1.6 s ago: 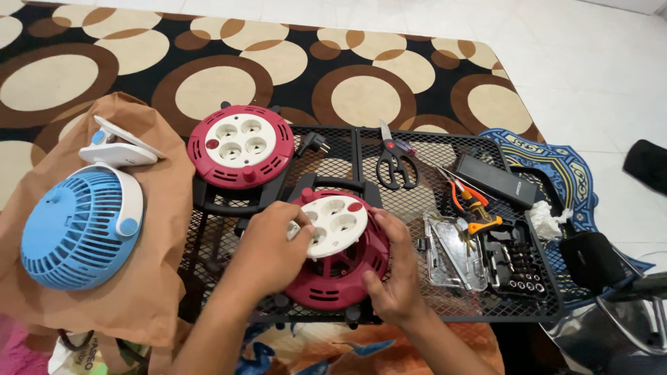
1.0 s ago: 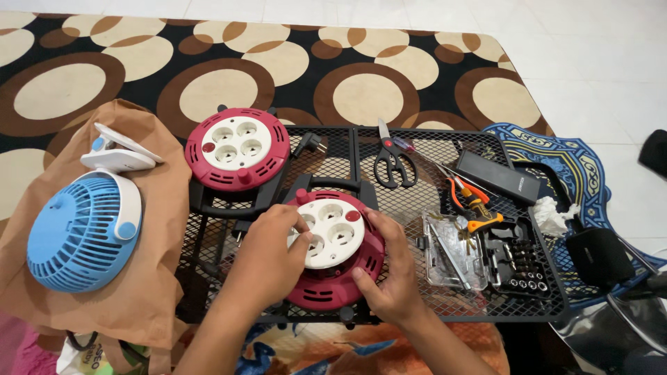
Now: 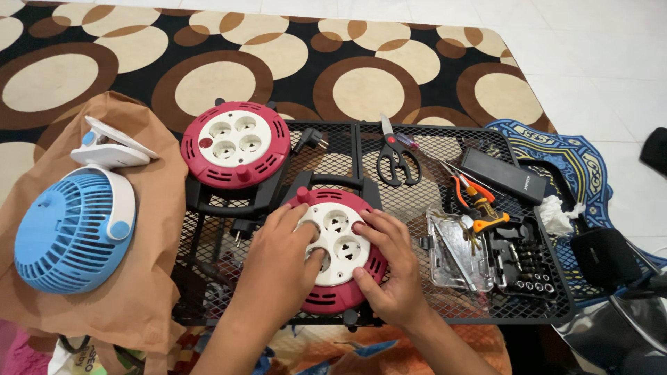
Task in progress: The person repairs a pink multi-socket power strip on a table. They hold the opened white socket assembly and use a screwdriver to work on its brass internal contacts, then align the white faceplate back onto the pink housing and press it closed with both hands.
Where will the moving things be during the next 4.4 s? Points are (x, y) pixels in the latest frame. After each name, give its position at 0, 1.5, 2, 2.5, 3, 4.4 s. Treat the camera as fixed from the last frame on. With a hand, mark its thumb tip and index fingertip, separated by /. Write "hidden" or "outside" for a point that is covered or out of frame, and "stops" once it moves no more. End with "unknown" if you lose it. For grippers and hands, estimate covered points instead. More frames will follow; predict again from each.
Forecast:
white round socket faceplate: (331, 244) (340, 240) (332, 222) (315, 215) (299, 210) (341, 239)
left hand: (321, 255)/(314, 236) (330, 250)/(321, 229) (318, 233)/(308, 228) (301, 225)/(303, 227) (297, 224)/(299, 228) (329, 245)/(315, 200)
right hand: (356, 271)/(357, 227) (369, 265)/(372, 220) (391, 257)/(401, 204) (387, 254)/(390, 207) (383, 254)/(380, 214) (375, 264)/(368, 235)

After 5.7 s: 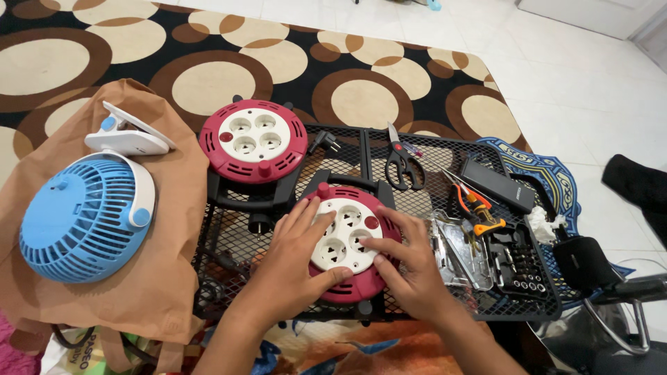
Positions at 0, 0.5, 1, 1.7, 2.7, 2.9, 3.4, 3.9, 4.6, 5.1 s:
white round socket faceplate: (345, 236) (346, 230) (345, 235) (335, 240) (349, 236) (351, 234) (351, 236) (349, 235) (360, 235) (362, 236)
small metal screw: hidden hidden hidden hidden hidden hidden hidden (396, 247) (376, 258) (378, 260)
left hand: (349, 275)/(329, 213) (350, 264)/(332, 220) (348, 274)/(335, 229) (342, 274)/(312, 208) (363, 268)/(333, 209) (369, 266)/(354, 215) (370, 264)/(373, 216) (360, 257)/(357, 212) (373, 254)/(356, 210) (373, 255)/(356, 219)
right hand: (378, 260)/(364, 242) (374, 251)/(375, 242) (371, 265)/(372, 256) (353, 268)/(353, 218) (428, 248)/(432, 235) (456, 269)/(446, 253) (447, 262)/(447, 256) (400, 252)/(395, 245) (384, 264)/(385, 257) (388, 271)/(383, 259)

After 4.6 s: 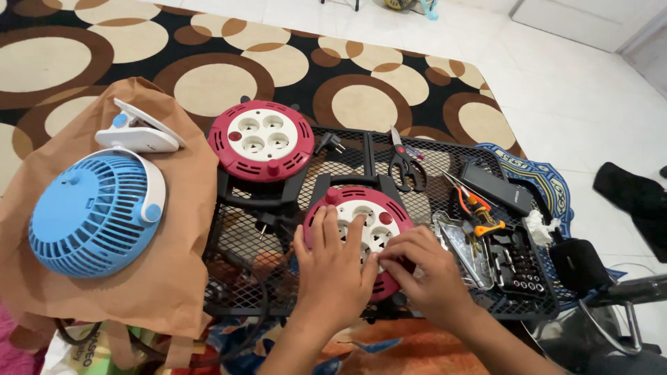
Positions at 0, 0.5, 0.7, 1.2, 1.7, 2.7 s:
white round socket faceplate: (363, 235) (365, 236) (362, 236) (349, 242) (350, 242) (359, 237)
small metal screw: (378, 258) (380, 260) (376, 261) (363, 271) (368, 270) hidden
left hand: (375, 254)/(359, 211) (375, 255)/(359, 219) (371, 257)/(356, 220) (360, 272)/(344, 223) (366, 272)/(347, 223) (380, 260)/(359, 216)
right hand: (385, 264)/(387, 257) (390, 271)/(385, 259) (387, 279)/(381, 264) (372, 288)/(369, 272) (373, 287)/(372, 267) (385, 280)/(384, 260)

